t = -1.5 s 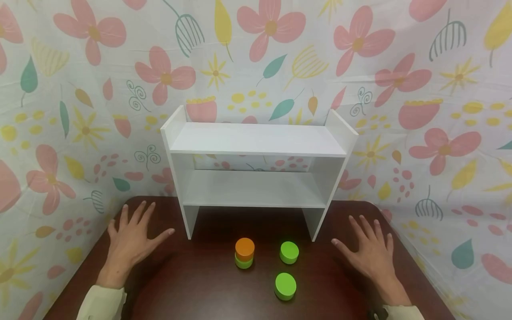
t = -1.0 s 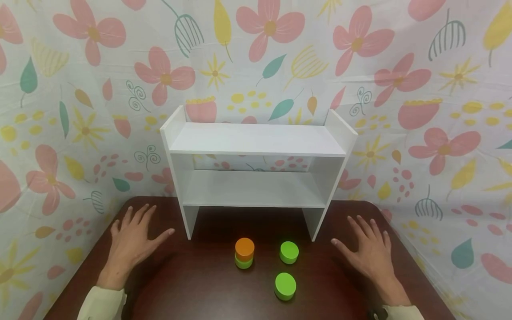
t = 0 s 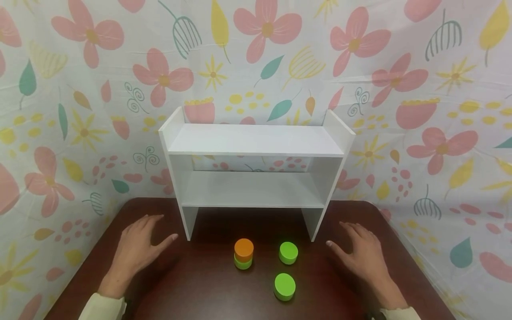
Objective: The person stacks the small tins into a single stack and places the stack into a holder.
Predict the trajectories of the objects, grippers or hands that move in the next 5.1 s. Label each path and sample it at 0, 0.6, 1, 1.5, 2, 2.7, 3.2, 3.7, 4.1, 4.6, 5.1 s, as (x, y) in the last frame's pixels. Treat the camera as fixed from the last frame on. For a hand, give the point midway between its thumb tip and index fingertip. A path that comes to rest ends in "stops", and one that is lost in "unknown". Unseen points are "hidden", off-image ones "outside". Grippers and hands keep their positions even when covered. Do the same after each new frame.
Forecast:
left hand: (177, 225) (182, 229) (188, 233) (195, 236) (204, 240) (219, 244) (228, 247) (237, 248) (243, 251) (250, 253) (252, 254)
right hand: (343, 233) (337, 238) (332, 239) (329, 240) (325, 243) (318, 244) (312, 245) (307, 245) (303, 246) (298, 247) (295, 248)

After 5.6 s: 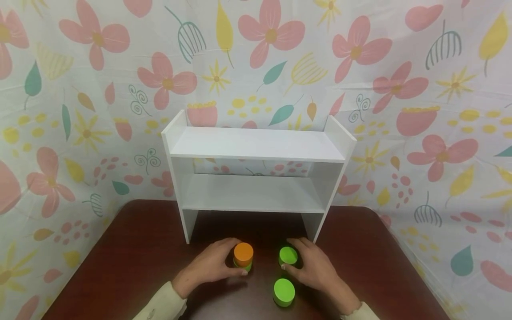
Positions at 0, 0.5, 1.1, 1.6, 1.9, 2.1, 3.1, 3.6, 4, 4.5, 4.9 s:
small round green tin: (288, 257) (288, 257) (288, 257) (288, 257) (289, 255) (289, 254) (283, 247) (279, 245) (275, 243) (270, 244) (264, 244)
right hand: (293, 253) (291, 254) (293, 258) (294, 257) (294, 256) (294, 254) (288, 246) (284, 244) (280, 243) (274, 243) (269, 243)

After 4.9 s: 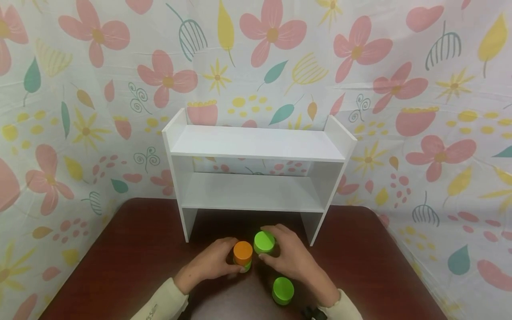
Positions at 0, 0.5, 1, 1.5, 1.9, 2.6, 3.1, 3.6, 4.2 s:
small round green tin: (264, 243) (261, 243) (257, 243) (252, 243) (250, 243) (246, 244) stops
right hand: (269, 242) (264, 242) (261, 242) (257, 243) (254, 243) stops

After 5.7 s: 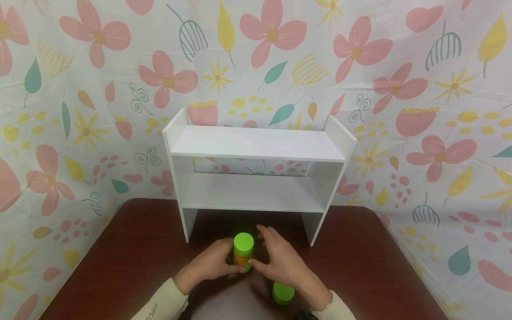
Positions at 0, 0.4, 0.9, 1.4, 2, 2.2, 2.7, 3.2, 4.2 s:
right hand: (262, 243) (267, 246) (273, 253) (276, 262) (281, 274) (282, 278) (285, 286) (288, 295) (287, 294)

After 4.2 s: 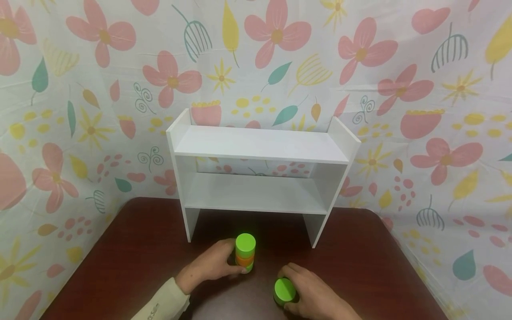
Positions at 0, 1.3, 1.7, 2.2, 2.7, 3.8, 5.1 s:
small round green tin: (285, 291) (284, 282) (282, 278) (279, 271) (277, 265) (271, 254) (259, 241)
right hand: (289, 295) (289, 284) (287, 280) (283, 273) (282, 267) (276, 255) (264, 241)

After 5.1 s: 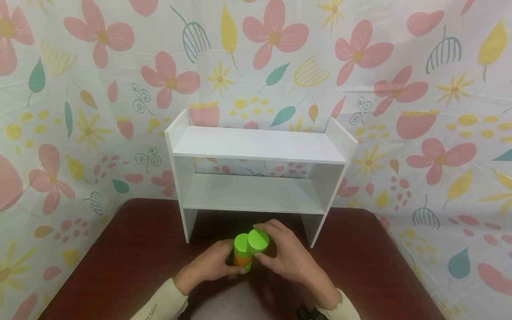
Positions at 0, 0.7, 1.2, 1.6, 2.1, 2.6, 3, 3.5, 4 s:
small round green tin: (258, 241) (251, 238) (248, 237) stops
right hand: (262, 241) (255, 238) (252, 237) stops

